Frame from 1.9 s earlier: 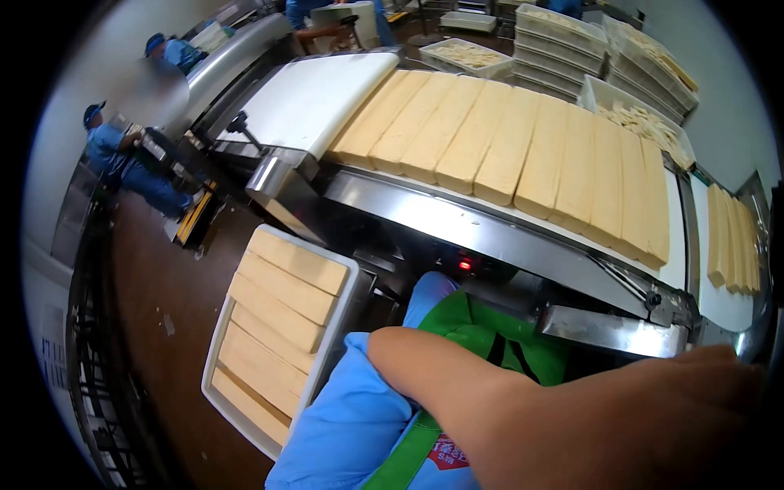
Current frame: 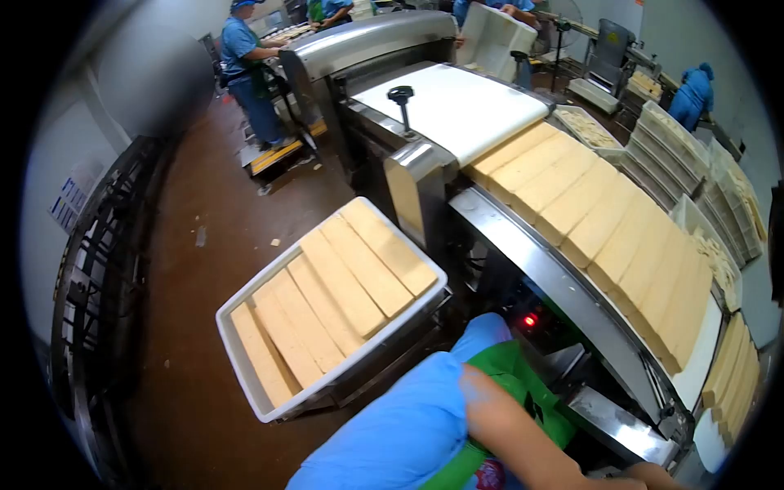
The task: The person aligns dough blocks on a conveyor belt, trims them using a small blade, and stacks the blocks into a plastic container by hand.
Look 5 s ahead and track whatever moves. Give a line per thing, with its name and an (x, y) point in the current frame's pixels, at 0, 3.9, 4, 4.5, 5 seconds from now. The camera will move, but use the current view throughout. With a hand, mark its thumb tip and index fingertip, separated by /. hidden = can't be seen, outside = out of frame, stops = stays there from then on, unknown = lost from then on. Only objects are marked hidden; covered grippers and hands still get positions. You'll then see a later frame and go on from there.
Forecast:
long pale dough block: (723, 361) (736, 342) (737, 347) (726, 348) (698, 306)

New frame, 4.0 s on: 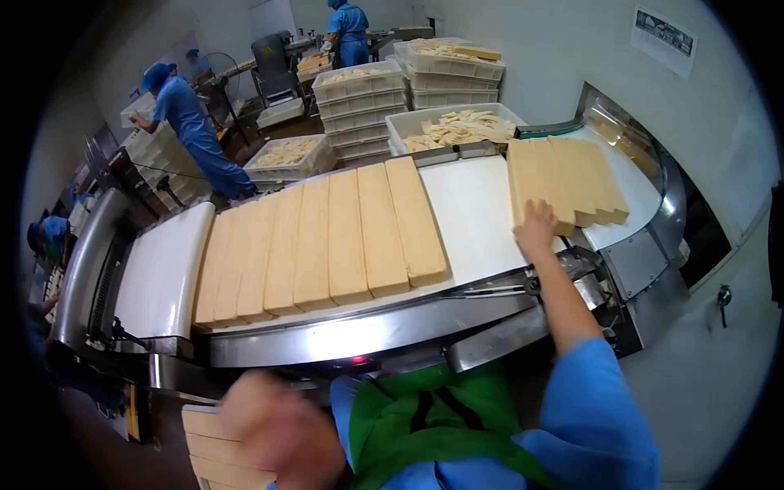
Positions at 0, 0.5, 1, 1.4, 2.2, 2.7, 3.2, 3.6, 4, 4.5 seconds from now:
long pale dough block: (527, 186) (517, 198) (443, 213) (361, 241) stops
long pale dough block: (554, 184) (554, 184) (554, 184) (524, 196) (441, 213) stops
long pale dough block with a dent: (576, 181) (576, 181) (576, 181) (576, 181) (535, 183) (517, 200) (323, 338) (313, 384) (347, 380) (290, 349)
small metal trimming blade: (488, 293) (488, 293) (488, 293) (488, 293) (488, 293) (488, 293) (468, 299) (459, 293) (378, 270) (396, 419)
left hand: (298, 411)/(308, 404) (395, 297)/(395, 293) (417, 296)/(416, 291) (414, 296)/(413, 290) (433, 296)/(434, 287) (428, 289)/(430, 281) (291, 321)/(334, 294) (313, 354)/(347, 336) (342, 352)/(384, 342) (276, 320)/(303, 301)
right hand: (518, 228)/(530, 203) (521, 232)/(536, 207) (456, 256)/(453, 231) (525, 238)/(539, 221) (517, 219)/(535, 203) (518, 230)/(528, 206) (481, 304)/(485, 289) (469, 299)/(468, 288) (391, 281)/(387, 268) (411, 415)/(399, 405)

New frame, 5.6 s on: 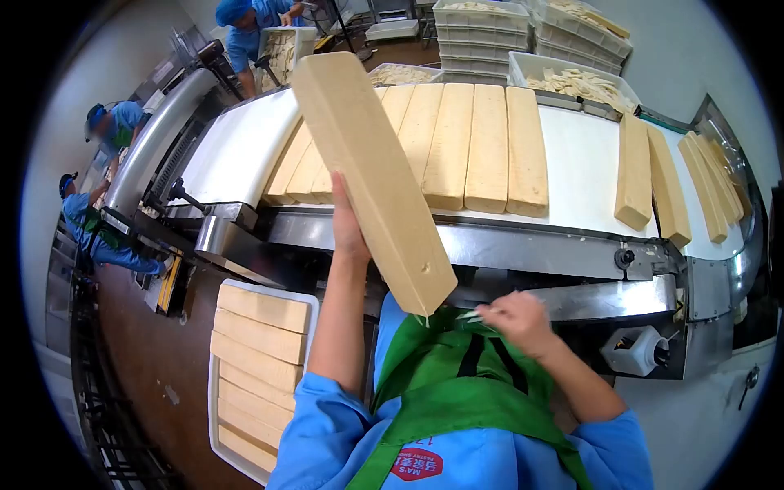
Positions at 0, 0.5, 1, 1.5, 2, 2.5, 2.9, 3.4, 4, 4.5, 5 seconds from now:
long pale dough block with a dent: (372, 184) (446, 173) (608, 120) (589, 95) stops
long pale dough block: (668, 186) (668, 186) (668, 186) (668, 186) (671, 174) (664, 168) (628, 144) (617, 122) stops
long pale dough block: (703, 189) (703, 189) (703, 189) (703, 189) (703, 189) (703, 189) (703, 189) (668, 170) (630, 166) (581, 158) (581, 158)
long pale dough block: (718, 180) (718, 180) (718, 180) (718, 180) (718, 180) (718, 180) (718, 180) (718, 180) (718, 180) (718, 180) (672, 162)
small metal trimming blade: (478, 315) (572, 245) stops
left hand: (333, 175)/(377, 163) (396, 167)/(436, 139) (483, 212)/(484, 211) (497, 206)/(490, 210) (500, 222)/(496, 218) (515, 289)/(513, 285) (540, 236)/(544, 223) (561, 230)/(561, 216) (558, 227)/(557, 221) stops
right hand: (495, 313)/(488, 305) (530, 273)/(494, 258) (587, 206)/(601, 178) (566, 199)/(577, 172) (652, 207)/(666, 194) (651, 208)/(662, 193) (608, 201)/(619, 176) (669, 205)/(685, 193) (627, 211)/(641, 187) (667, 190)/(682, 179) (680, 214)/(687, 210)

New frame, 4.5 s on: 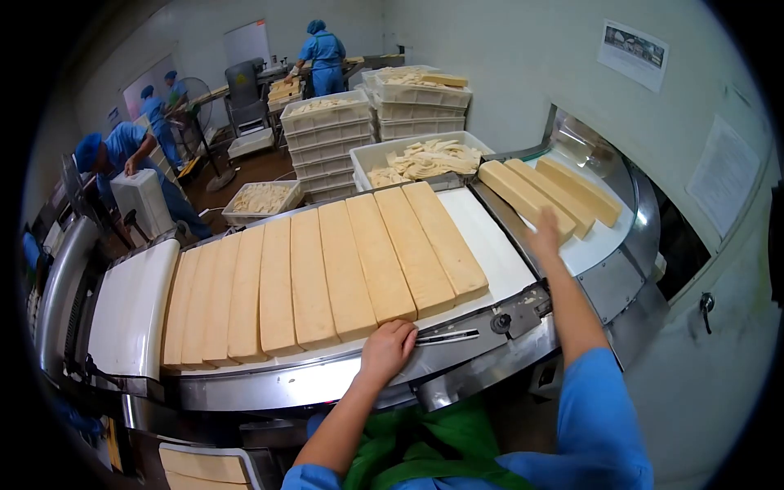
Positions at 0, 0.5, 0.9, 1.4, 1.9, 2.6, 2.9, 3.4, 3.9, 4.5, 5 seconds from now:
long pale dough block: (527, 200) (516, 218) (468, 234) (381, 255) stops
long pale dough block: (551, 196) (551, 196) (551, 196) (520, 206) (476, 246) outside outside outside stops
left hand: (415, 333)/(413, 329) (414, 333)/(410, 330) (413, 332)/(410, 330) (410, 331)/(407, 332) (408, 332)/(401, 321) outside outside (293, 441)/(294, 437) (341, 392)/(341, 392) (300, 404)/(310, 402) (321, 405)/(324, 405)
right hand: (528, 231)/(539, 213) (548, 245)/(555, 236) (484, 278)/(486, 250) (549, 237)/(558, 224) (533, 241)/(527, 227) (359, 370)/(347, 360) (366, 355)/(353, 345) (389, 354)/(389, 353) (381, 361)/(385, 360) stops

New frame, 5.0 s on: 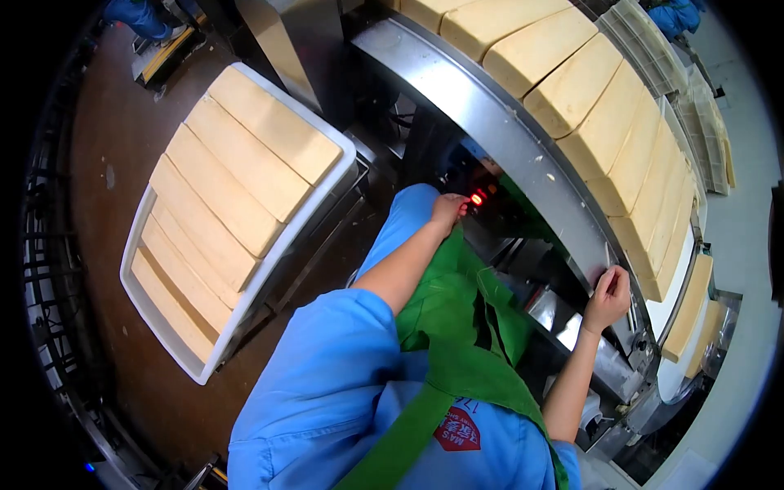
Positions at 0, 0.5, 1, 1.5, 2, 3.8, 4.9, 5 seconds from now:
left hand: (465, 197)/(468, 201) (493, 207)/(494, 205) (514, 223)/(509, 219) stops

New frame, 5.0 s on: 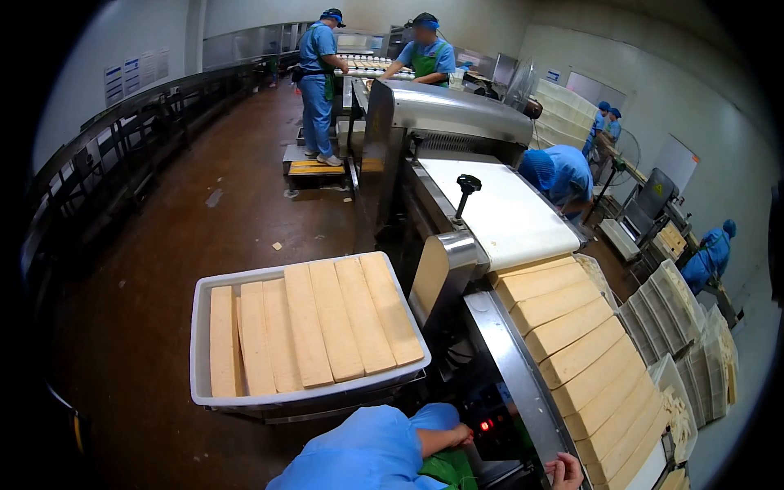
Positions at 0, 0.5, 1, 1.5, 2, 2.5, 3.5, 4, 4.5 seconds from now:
long pale dough block: outside outside outside outside outside (650, 485) (647, 455) stops
long pale dough block: hidden hidden hidden hidden hidden hidden outside (645, 471) (603, 413)
left hand: (474, 430)/(475, 436) (486, 407)/(492, 412) (467, 399)/(473, 405) (477, 402)/(486, 409) (473, 428)/(474, 429) (587, 473)/(594, 470) (589, 466)/(583, 462) unknown
right hand: (562, 463)/(554, 460) (565, 457)/(564, 461) (563, 457)/(565, 460) (568, 465)/(568, 467) unknown

